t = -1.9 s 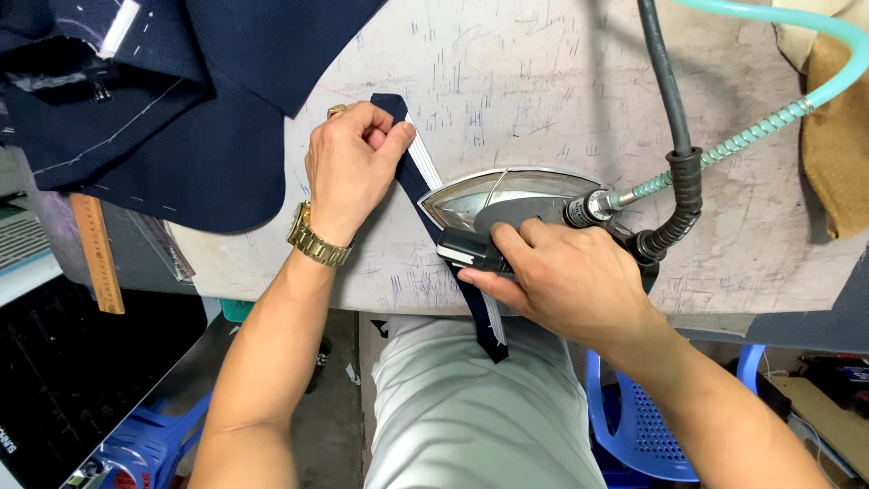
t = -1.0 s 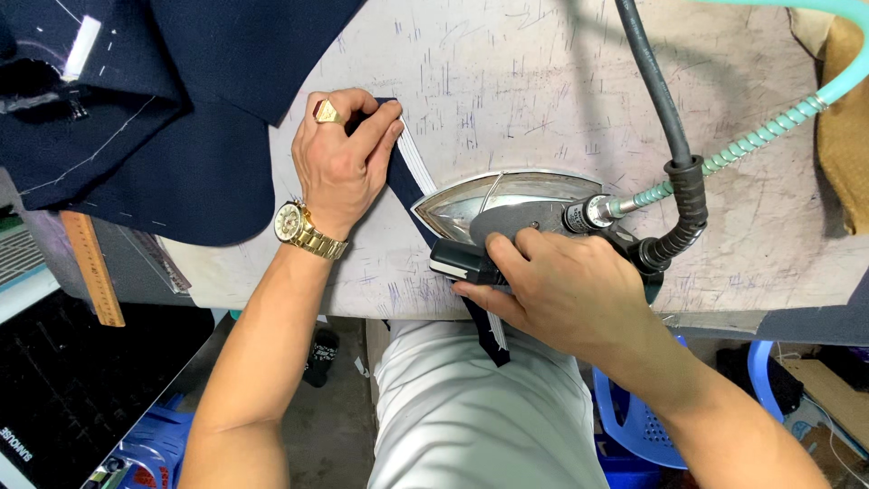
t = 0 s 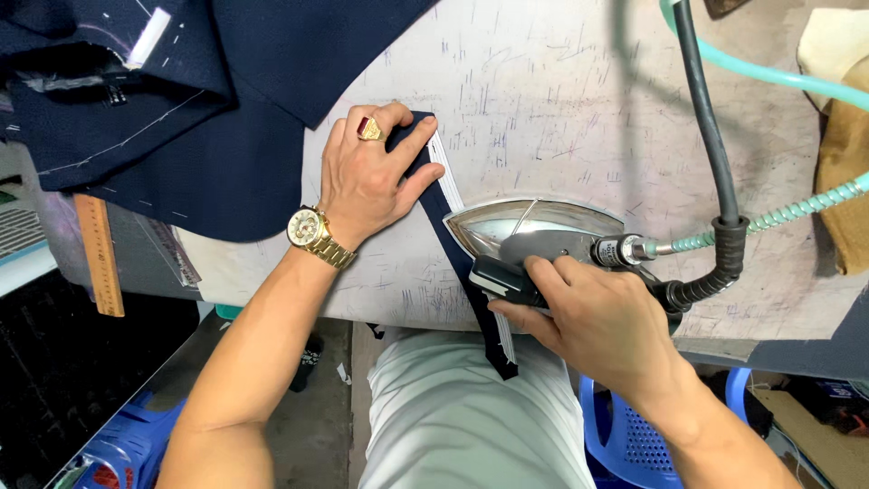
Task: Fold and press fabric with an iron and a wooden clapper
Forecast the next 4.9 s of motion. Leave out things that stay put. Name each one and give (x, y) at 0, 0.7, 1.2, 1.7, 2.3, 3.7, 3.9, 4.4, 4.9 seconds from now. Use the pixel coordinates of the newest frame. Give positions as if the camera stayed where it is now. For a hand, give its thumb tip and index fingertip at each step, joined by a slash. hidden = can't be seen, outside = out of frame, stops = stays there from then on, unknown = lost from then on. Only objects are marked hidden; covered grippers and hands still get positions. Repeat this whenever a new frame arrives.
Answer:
steam iron: (550, 251) (554, 249) (544, 217) (531, 198) (529, 196) (468, 155) (465, 156) (447, 177) (443, 188)
navy and white collar strip: (455, 242) (457, 244) (451, 239) (455, 248) (464, 257) (466, 289) stops
left hand: (443, 163)/(431, 122) (439, 159)/(410, 177) (441, 157)/(413, 171) (426, 132)/(410, 144) (425, 124)/(410, 138) (333, 189)/(341, 202) (323, 188)/(335, 200) (317, 183)/(329, 197) (299, 189)/(321, 206)
right hand: (493, 306)/(547, 287) (491, 300)/(550, 289) (472, 275)/(547, 258) (455, 262)/(529, 242) (453, 261)/(523, 238) (517, 221)/(476, 182) (526, 203)/(465, 167) (391, 167)/(456, 159) (397, 175)/(449, 151)

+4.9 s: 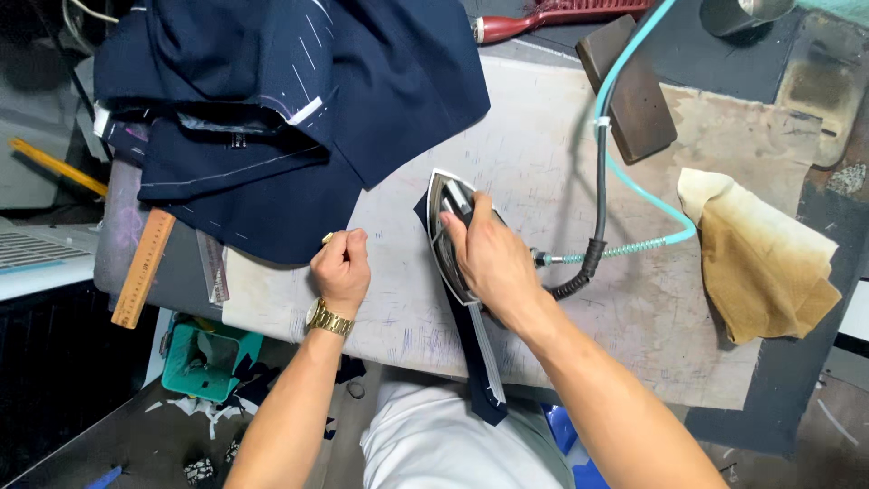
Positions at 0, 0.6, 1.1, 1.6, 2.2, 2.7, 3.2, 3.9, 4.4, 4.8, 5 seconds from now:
steam iron: (468, 231) (478, 240) (478, 222) (535, 216) (505, 294) (474, 235) (481, 257) (471, 235) (476, 244) stops
dark wooden clapper: (627, 90) (657, 104) (561, 76) (375, 284) (343, 289) (362, 279) (356, 278) (355, 280) stops
left hand: (354, 229)/(364, 245) (598, 107)/(643, 73) (546, 123)/(548, 53) (391, 310)/(344, 271) (445, 220)/(432, 211) (372, 278)/(369, 267) (360, 290)/(350, 274) stops
right hand: (445, 214)/(472, 212) (451, 228)/(482, 238) (458, 196)/(487, 205) (537, 188)/(557, 192) (487, 300)/(506, 295) (459, 215)/(483, 208) (459, 243)/(483, 245) (457, 211)/(475, 205) (460, 221)/(480, 214) stops

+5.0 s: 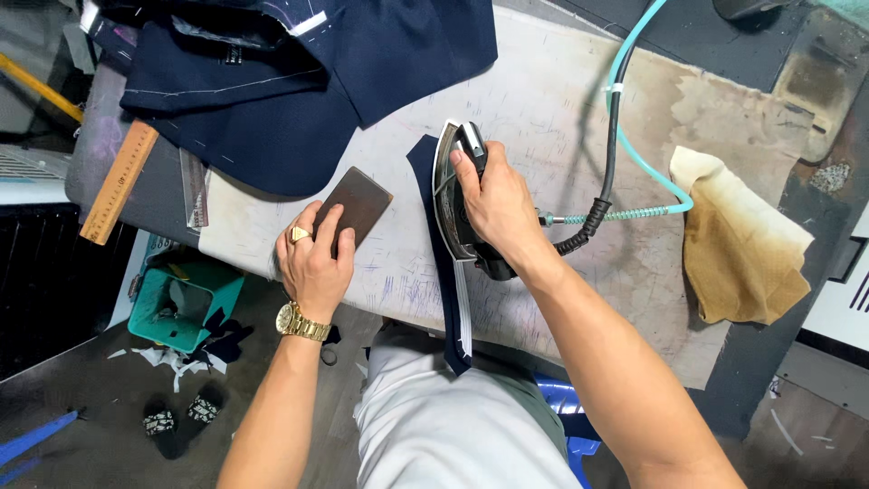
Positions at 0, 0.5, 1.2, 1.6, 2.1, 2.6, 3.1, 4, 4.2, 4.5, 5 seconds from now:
steam iron: (467, 200) (477, 166) (650, 195) (664, 201) stops
navy and white collar strip: (445, 258) (445, 258) (452, 274) (450, 273) (444, 261) (441, 284) (437, 260) (428, 224) (430, 241) (430, 203) (437, 161)
dark wooden clapper: (345, 217) (375, 225) (453, 192) (443, 184) (482, 287) (477, 244) (482, 230) (485, 192) (489, 226) (487, 179) (495, 179)
left hand: (349, 228)/(340, 208) (405, 236)/(362, 189) (479, 332)/(459, 297) (468, 360)/(471, 343) (464, 360)/(465, 355) (440, 273)/(437, 273) (437, 209)/(432, 212) (421, 114)/(410, 129) (421, 155)/(411, 167) (428, 79)/(380, 94) (445, 35)/(403, 47)
right hand: (458, 153)/(477, 158) (461, 123)/(485, 126) (676, 155)/(690, 147) (416, 205)/(453, 158) (479, 262)/(480, 252) (475, 220)/(477, 217) (483, 206)/(487, 204) (484, 163)/(486, 165) (484, 194)/(487, 194) (489, 149)/(490, 153) (497, 146)/(499, 149)

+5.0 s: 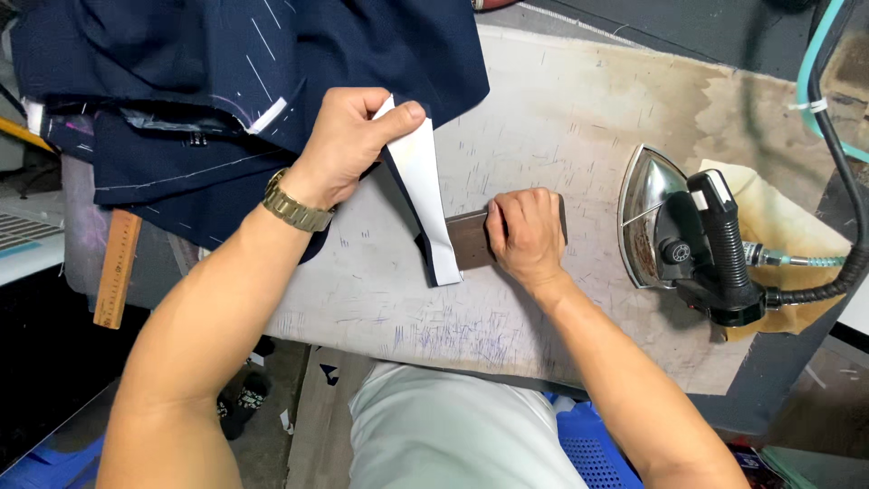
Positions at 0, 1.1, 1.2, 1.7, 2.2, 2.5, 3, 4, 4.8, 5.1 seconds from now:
navy and white collar strip: (432, 224) outside outside outside outside outside outside outside outside outside
dark wooden clapper: (496, 234) (483, 144) stops
left hand: (422, 112)/(375, 137) outside outside outside outside outside outside outside outside outside
right hand: (495, 203)/(497, 206) outside outside outside outside outside outside outside outside outside

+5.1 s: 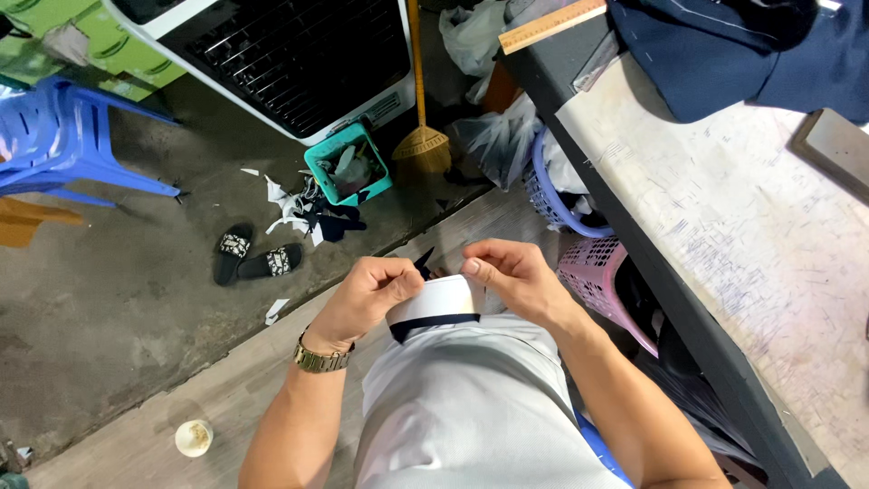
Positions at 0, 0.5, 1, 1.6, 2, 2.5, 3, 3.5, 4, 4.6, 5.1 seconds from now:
navy and white collar strip: (434, 306) (449, 308) (472, 322) (605, 304) (733, 186) (841, 122) (868, 122) (669, 34) outside (782, 107) (866, 269)
dark wooden clapper: (835, 153) (835, 153) (835, 153) (835, 153) (835, 153) (835, 153) outside outside outside hidden hidden
navy jacket with basting stitches: (740, 52) (740, 52) (740, 52) (740, 52) (740, 52) (740, 52) (740, 52) (740, 52) (754, 34) (784, 176) (784, 176)
left hand: (425, 273)/(412, 305) (421, 276)/(417, 307) (443, 293)/(431, 312) (607, 256)/(576, 274) (755, 147)/(711, 153) (842, 98)/(829, 93) (858, 93)/(850, 92) (664, 12)/(664, 15) outside (780, 98)/(779, 100) (831, 237)/(840, 232)
right hand: (469, 265)/(460, 261) (474, 249)/(463, 261) (488, 245)/(495, 272) (861, 235)/(856, 245) outside outside (850, 183)/outside (790, 99)/(764, 113) outside outside outside

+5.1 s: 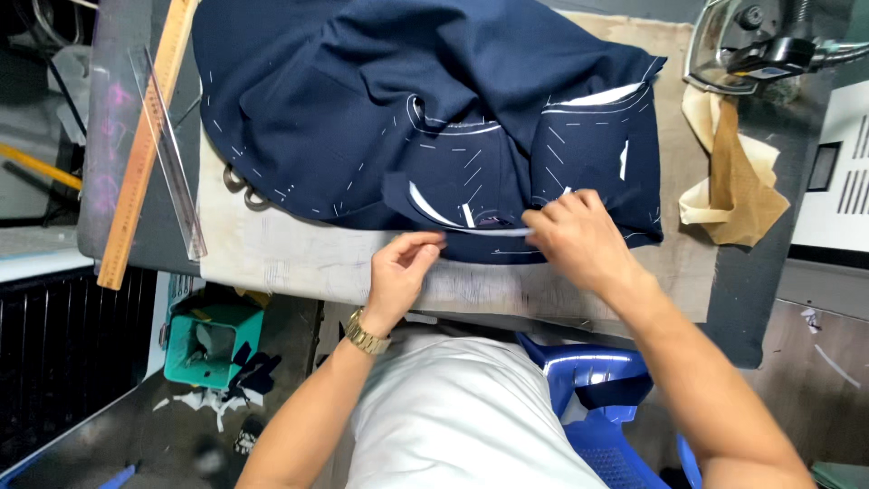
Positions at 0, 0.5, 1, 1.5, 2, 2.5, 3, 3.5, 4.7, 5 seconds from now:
navy and white collar strip: (489, 231) (518, 223) (558, 226) (544, 230) (539, 230) (538, 227) (540, 236) (528, 235) (513, 231) (509, 230)
navy jacket with basting stitches: (441, 122) (445, 160) (450, 182) (454, 190) (453, 194) (457, 192) (449, 209) (445, 214) stops
left hand: (434, 246)/(436, 236) (429, 222)/(415, 187) (408, 278)/(419, 259) (430, 269)/(428, 252) (424, 257)/(431, 253) (423, 266)/(429, 254) (406, 272)/(412, 269) (408, 272)/(421, 264) (405, 266)/(417, 259) (406, 262)/(414, 258)
right hand: (534, 237)/(525, 216) (505, 234)/(485, 215) (506, 263)/(486, 249) (455, 258)/(448, 249) (446, 259)/(435, 253) (451, 227)/(459, 231) (456, 261)/(450, 257) (442, 274)/(439, 277) stops

